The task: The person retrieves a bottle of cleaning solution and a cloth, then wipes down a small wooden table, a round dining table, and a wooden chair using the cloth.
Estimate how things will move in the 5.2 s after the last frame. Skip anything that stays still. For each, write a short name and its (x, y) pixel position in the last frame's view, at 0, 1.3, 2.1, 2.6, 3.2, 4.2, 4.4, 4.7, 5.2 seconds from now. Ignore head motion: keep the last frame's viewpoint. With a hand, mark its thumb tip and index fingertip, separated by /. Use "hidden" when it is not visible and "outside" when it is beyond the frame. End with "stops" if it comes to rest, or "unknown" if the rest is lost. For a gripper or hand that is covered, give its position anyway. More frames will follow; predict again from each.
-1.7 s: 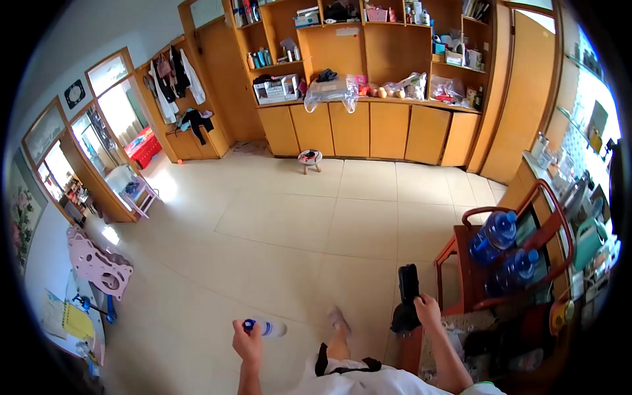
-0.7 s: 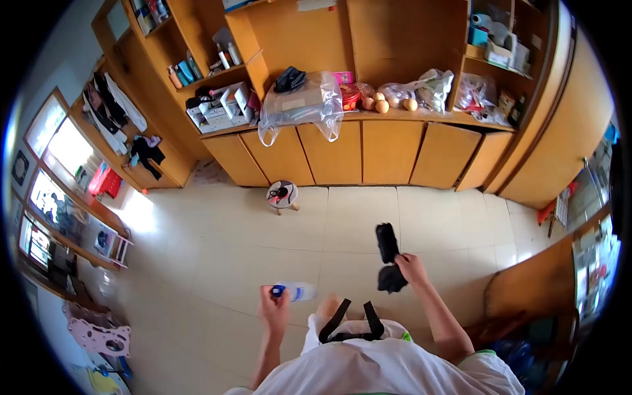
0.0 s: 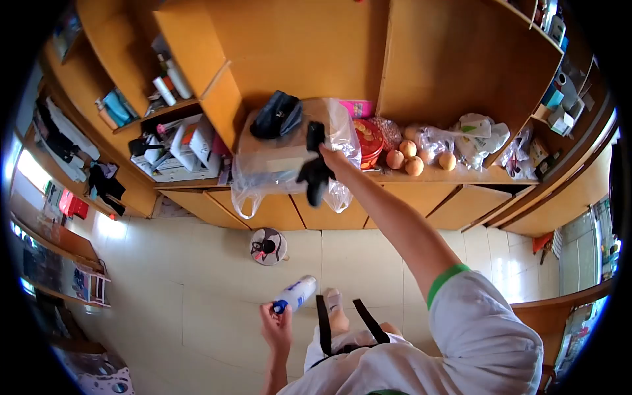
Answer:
translucent cleaner bottle with blue cap: (295, 294) (526, 366) hidden hidden hidden hidden hidden hidden hidden
black cloth: (314, 179) (476, 376) outside hidden hidden hidden hidden hidden hidden
left hand: (287, 308)/(275, 306) (528, 357)/(536, 353) unknown
right hand: (319, 148)/(321, 161) (476, 384)/(478, 376) unknown

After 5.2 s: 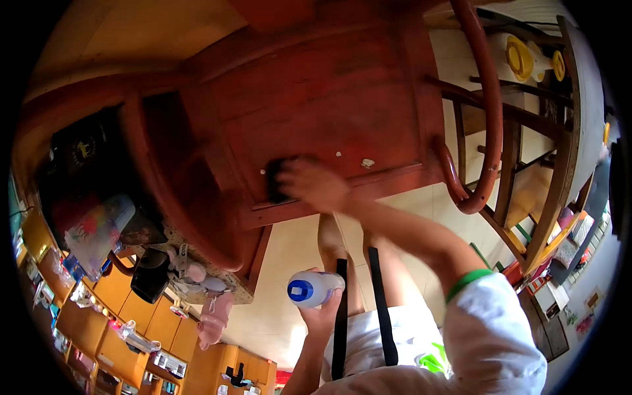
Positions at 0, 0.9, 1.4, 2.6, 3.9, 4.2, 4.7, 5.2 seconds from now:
translucent cleaner bottle with blue cap: (315, 288) (311, 290) (309, 289) (310, 294) (313, 304) (316, 307) (322, 290) (336, 284)
black cloth: (284, 179) (351, 94) (205, 114) (216, 109) hidden (286, 211) (316, 123) (412, 129)
left hand: (341, 289)/(313, 273) (332, 294)/(310, 279) (331, 293)/(309, 280) (331, 295)/(307, 286) (331, 304)/(311, 293) (341, 306)/(318, 292) (344, 293)/(326, 274) (358, 291)/(343, 268)
right hand: (311, 158)/(296, 140) (350, 121)/(343, 102) (220, 127)/(192, 121) (235, 113)/(212, 103) (256, 230)/(239, 235) (311, 220)/(293, 216) (342, 138)/(330, 119) (410, 141)/(422, 120)

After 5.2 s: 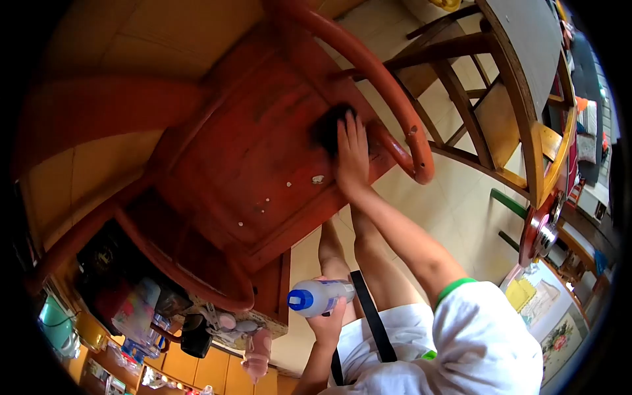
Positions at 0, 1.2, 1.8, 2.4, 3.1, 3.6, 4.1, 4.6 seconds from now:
translucent cleaner bottle with blue cap: (319, 297) (327, 299) (330, 295) (306, 302) (319, 297) (316, 293) (311, 296) (304, 316)
black cloth: (337, 130) (423, 158) (271, 12) (305, 38) (230, 59) (297, 18) (292, 113) (287, 9)
left hand: (344, 298)/(321, 282) (352, 301)/(326, 285) (358, 296)/(331, 282) (331, 299)/(306, 289) (343, 293)/(313, 287) (342, 292)/(315, 283) (338, 296)/(308, 285) (331, 314)/(299, 309)
right hand: (342, 141)/(340, 117) (435, 152)/(419, 145) (293, 28)/(275, 15) (288, 44)/(294, 46) (227, 75)/(216, 64) (301, 25)/(300, 14) (332, 50)/(312, 48) outside

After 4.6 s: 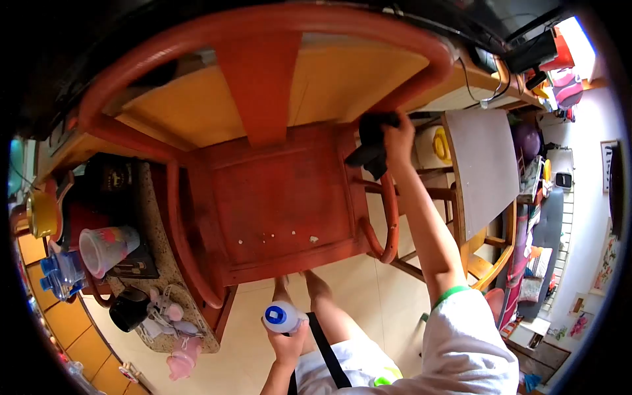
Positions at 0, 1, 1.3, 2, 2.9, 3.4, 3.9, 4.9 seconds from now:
translucent cleaner bottle with blue cap: (283, 318) (270, 334) (267, 333) (239, 352) (237, 343) (241, 339) (240, 345) (226, 359)
black cloth: (374, 141) (109, 102) (158, 167) (175, 239) (208, 171) (214, 160) (260, 149) (160, 205)
left hand: (306, 321)/(282, 312) (286, 333)/(264, 329) (286, 332)/(259, 326) (259, 350)/(238, 340) (255, 342)/(235, 332) (260, 339)/(240, 328) (262, 346)/(239, 333) (242, 356)/(222, 348)
right hand: (384, 120)/(391, 103) (108, 163)/(86, 169) (171, 190)/(159, 177) (172, 234)/(172, 208) (216, 195)/(202, 188) (230, 166)/(216, 157) (287, 124)/(278, 123) (166, 227)/(159, 209)

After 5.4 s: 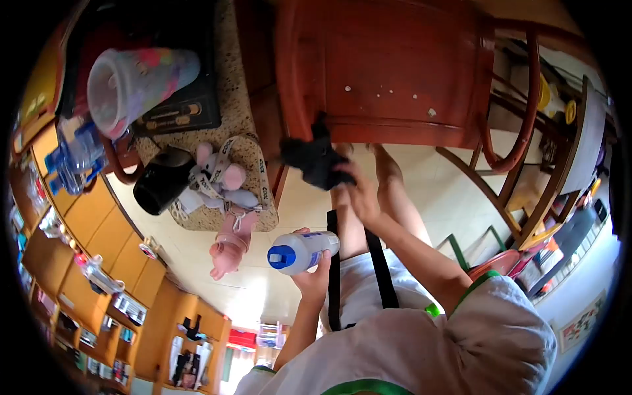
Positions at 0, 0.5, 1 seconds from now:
translucent cleaner bottle with blue cap: (301, 251) (309, 241) (319, 239)
black cloth: (316, 158) (315, 109) (309, 116)
left hand: (326, 251)/(300, 234) (331, 242)/(305, 221) (343, 241)/(318, 219)
right hand: (343, 182)/(331, 162) (325, 139)/(324, 124) (318, 142)/(300, 136)

